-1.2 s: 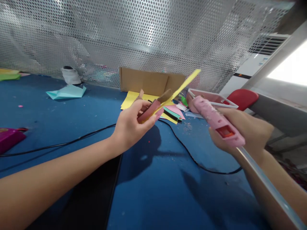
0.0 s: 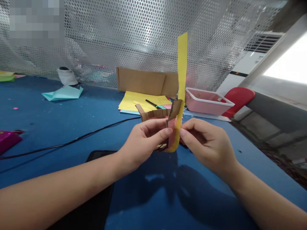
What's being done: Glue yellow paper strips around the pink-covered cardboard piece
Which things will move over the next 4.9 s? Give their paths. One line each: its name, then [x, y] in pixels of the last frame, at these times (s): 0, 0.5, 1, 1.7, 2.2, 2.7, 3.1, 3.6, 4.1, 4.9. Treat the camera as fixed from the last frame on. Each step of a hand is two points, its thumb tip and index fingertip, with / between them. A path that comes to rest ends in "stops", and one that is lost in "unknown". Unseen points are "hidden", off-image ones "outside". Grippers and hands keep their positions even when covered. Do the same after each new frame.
pink-covered cardboard piece: [164, 125] [166, 125] [162, 122] [161, 126] [138, 107] [139, 112] stops
yellow paper strip: [182, 96] [185, 96] [202, 104] [199, 114] [165, 97] [170, 112] [177, 120] [176, 119] [175, 118] [173, 117]
left hand: [176, 130]/[177, 122] [175, 128]/[179, 123] [179, 141]/[176, 123] [170, 138]/[173, 128] [148, 117]/[147, 109] [151, 125]/[153, 119] [154, 130]/[156, 125] [154, 129]/[156, 124] [154, 129]/[156, 123] [153, 128]/[154, 121]
right hand: [181, 131]/[180, 138] [182, 131]/[180, 137] [176, 133]/[175, 140] [174, 133]/[178, 141] [195, 139]/[183, 135] unknown

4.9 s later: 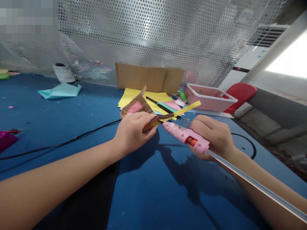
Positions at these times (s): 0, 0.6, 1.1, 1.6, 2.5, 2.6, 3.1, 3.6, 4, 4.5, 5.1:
pink hot glue gun: [186, 137] [184, 136] [189, 134] [186, 139] [180, 143] [180, 144] [183, 141] [185, 141] [188, 137] [230, 103] [211, 120]
pink-covered cardboard piece: [139, 109] [138, 109] [137, 106] [139, 110] [139, 110] [139, 110] [137, 109] [137, 109] [139, 109] [149, 108] [156, 118]
yellow paper strip: [177, 114] [174, 107] [173, 105] [178, 116] [179, 120] [179, 120] [178, 117] [174, 109] [177, 107] [158, 86] [146, 93]
left hand: [155, 126]/[156, 119] [154, 123]/[154, 114] [154, 121]/[154, 113] [155, 127]/[159, 121] [158, 131]/[161, 123] [158, 131]/[160, 123] [157, 128]/[159, 121] [154, 123]/[155, 120] [155, 123]/[156, 116] [153, 104]/[152, 102] [147, 99]/[156, 101]
right hand: [192, 134]/[193, 137] [186, 132]/[186, 132] [189, 131]/[189, 131] [187, 140]/[185, 137] [187, 142]/[194, 147] [187, 143]/[194, 147] [184, 141]/[182, 137] [186, 140]/[186, 138] [187, 138]/[187, 135] [202, 121]/[206, 123] [195, 135]/[196, 133]

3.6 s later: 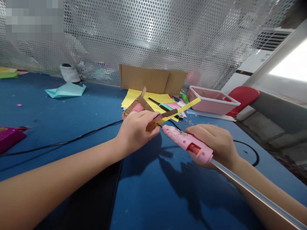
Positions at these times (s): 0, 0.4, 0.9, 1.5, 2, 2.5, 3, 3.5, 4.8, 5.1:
pink hot glue gun: [188, 142] [191, 139] [233, 107] [214, 123] [181, 155] [180, 155] [179, 156] [179, 156] [183, 155] [183, 154]
pink-covered cardboard piece: [141, 110] [143, 110] [154, 109] [160, 119] stops
yellow paper strip: [178, 111] [181, 109] [163, 88] [151, 95] [151, 99] [146, 105] [145, 105] [145, 106] [150, 101] [151, 101]
left hand: [158, 124]/[158, 121] [158, 124]/[160, 117] [158, 105]/[157, 104] [152, 100]/[160, 102] [153, 100]/[155, 108] [150, 102]/[146, 107] [149, 103]/[148, 106] [150, 103]/[148, 106] [150, 104]/[156, 114] [150, 104]/[156, 114]
right hand: [189, 141]/[189, 139] [190, 139]/[190, 136] [205, 123]/[209, 125] [198, 136]/[199, 135] [184, 152]/[177, 141] [184, 152]/[181, 153] [180, 154]/[174, 147] [179, 153]/[182, 156] [181, 155]/[190, 158] [181, 153]/[190, 158]

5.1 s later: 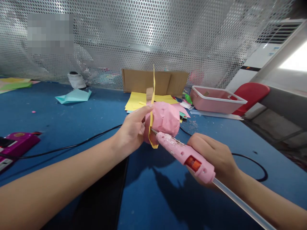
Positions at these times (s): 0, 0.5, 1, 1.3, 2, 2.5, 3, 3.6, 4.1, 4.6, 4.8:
pink hot glue gun: [185, 155] [186, 156] [187, 155] [189, 155] [189, 154] [191, 153] [195, 152] [197, 151] [197, 150] [200, 149] [201, 149]
yellow paper strip: [153, 104] [153, 104] [153, 103] [155, 102] [155, 100] [157, 99] [159, 98] [162, 97] [163, 96] [166, 96] [167, 96]
left hand: [152, 107]/[158, 116] [153, 107]/[158, 118] [154, 108]/[157, 117] [154, 108]/[156, 115] [155, 109]/[157, 114] [156, 108]/[157, 112] [157, 110]/[160, 112] [158, 111]/[160, 111] [159, 112]/[160, 111] [161, 112]/[161, 113] [162, 113]/[160, 114]
right hand: [184, 154]/[192, 159] [185, 154]/[193, 159] [186, 154]/[186, 153] [187, 153]/[191, 155] [191, 152]/[193, 156] [193, 151]/[196, 157] [195, 150]/[199, 156] [197, 147]/[202, 155] [196, 147]/[201, 154] [195, 146]/[199, 150] [196, 145]/[201, 151]

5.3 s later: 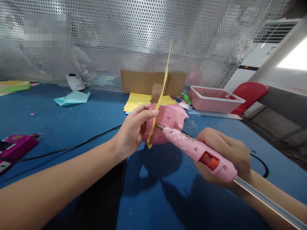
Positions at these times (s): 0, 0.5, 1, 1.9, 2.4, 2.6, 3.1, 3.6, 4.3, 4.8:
pink hot glue gun: [199, 152] [202, 148] [203, 146] [212, 146] [214, 147] [214, 147] [214, 147] [214, 150] [215, 147] [208, 150]
yellow paper strip: [162, 95] [167, 96] [168, 95] [172, 91] [172, 91] [172, 90] [173, 90] [172, 90] [173, 92] [171, 92]
left hand: [158, 112]/[157, 111] [160, 115]/[159, 116] [162, 115]/[159, 116] [165, 119]/[162, 116] [166, 118]/[160, 116] [166, 119]/[159, 116] [165, 119]/[159, 115] [164, 117]/[159, 116] [165, 119]/[158, 120] [163, 117]/[162, 117]
right hand: [196, 145]/[201, 153] [194, 144]/[199, 148] [196, 142]/[201, 148] [199, 141]/[204, 145] [210, 136]/[206, 145] [214, 135]/[209, 146] [205, 138]/[204, 144] [201, 142]/[204, 142] [200, 141]/[203, 138] [198, 144]/[199, 140]

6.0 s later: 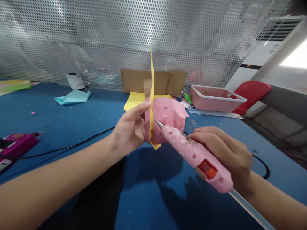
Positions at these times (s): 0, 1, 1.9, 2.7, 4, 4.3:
pink hot glue gun: [196, 156] [187, 161] [199, 162] [213, 138] [220, 108] [211, 128]
pink-covered cardboard piece: [164, 119] [161, 117] [151, 113] [155, 115] [153, 112] [153, 113]
yellow paper strip: [152, 99] [144, 108] [136, 104] [176, 93] [168, 86] [169, 87]
left hand: [150, 106]/[157, 105] [144, 103]/[143, 106] [137, 97]/[143, 98] [164, 121]/[161, 115] [160, 117]/[156, 112] [160, 118]/[157, 112]
right hand: [192, 152]/[190, 145] [186, 158]/[186, 155] [203, 147]/[194, 146] [222, 135]/[210, 136] [222, 110]/[219, 105] [218, 124]/[211, 123]

